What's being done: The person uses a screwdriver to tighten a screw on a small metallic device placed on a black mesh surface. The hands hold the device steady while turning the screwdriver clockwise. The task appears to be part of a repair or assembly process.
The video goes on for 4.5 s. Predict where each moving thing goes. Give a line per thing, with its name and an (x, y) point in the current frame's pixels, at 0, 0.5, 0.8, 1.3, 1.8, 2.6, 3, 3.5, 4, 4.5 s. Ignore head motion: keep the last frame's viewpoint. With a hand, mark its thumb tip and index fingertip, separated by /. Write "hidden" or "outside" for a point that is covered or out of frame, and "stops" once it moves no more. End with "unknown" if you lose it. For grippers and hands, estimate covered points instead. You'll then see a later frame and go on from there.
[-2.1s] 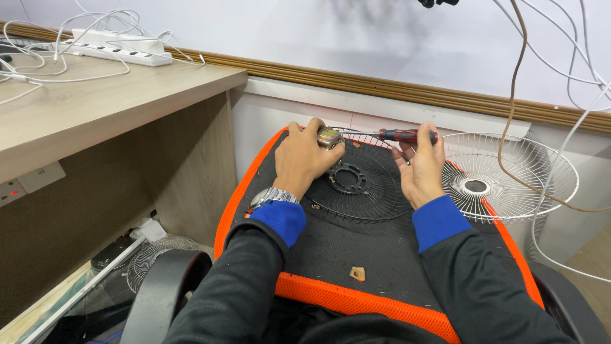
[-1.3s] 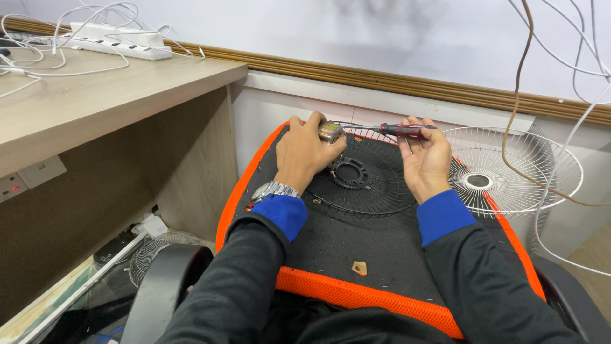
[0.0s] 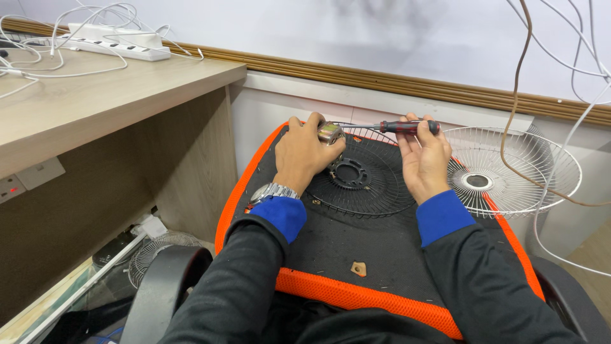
red and black screwdriver: (393, 127) (393, 126) (394, 129) (392, 131) (392, 128) (394, 127) (403, 126) (375, 160) (381, 166) (387, 174)
right hand: (424, 123)/(425, 116) (426, 122)/(423, 117) (420, 121)/(421, 124) (420, 124)/(419, 126) (421, 125)/(426, 115) (424, 123)/(424, 118) (428, 118)/(442, 107) (376, 163)/(371, 153) (354, 137)/(350, 140) (370, 143)/(373, 143)

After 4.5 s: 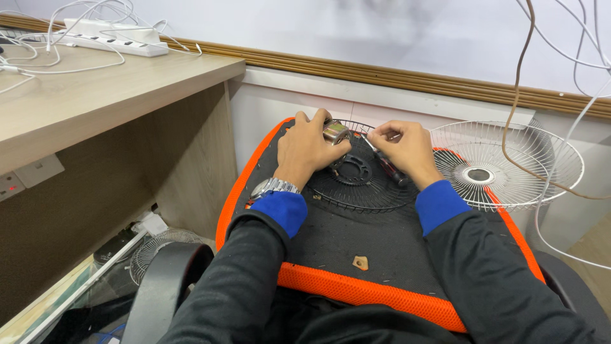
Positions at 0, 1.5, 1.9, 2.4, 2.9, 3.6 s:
metal fan motor: (334, 133) (344, 130) (354, 129) (347, 128) (342, 129) (342, 129)
left hand: (347, 145)/(327, 121) (338, 109)/(322, 117) (355, 127)/(328, 128) (365, 155)/(333, 102) (351, 163)/(331, 105) (351, 163)/(333, 109)
right hand: (371, 138)/(375, 137) (345, 157)/(357, 115) (369, 131)/(371, 109) (358, 135)/(361, 108) (370, 137)/(361, 111) (379, 185)/(397, 156)

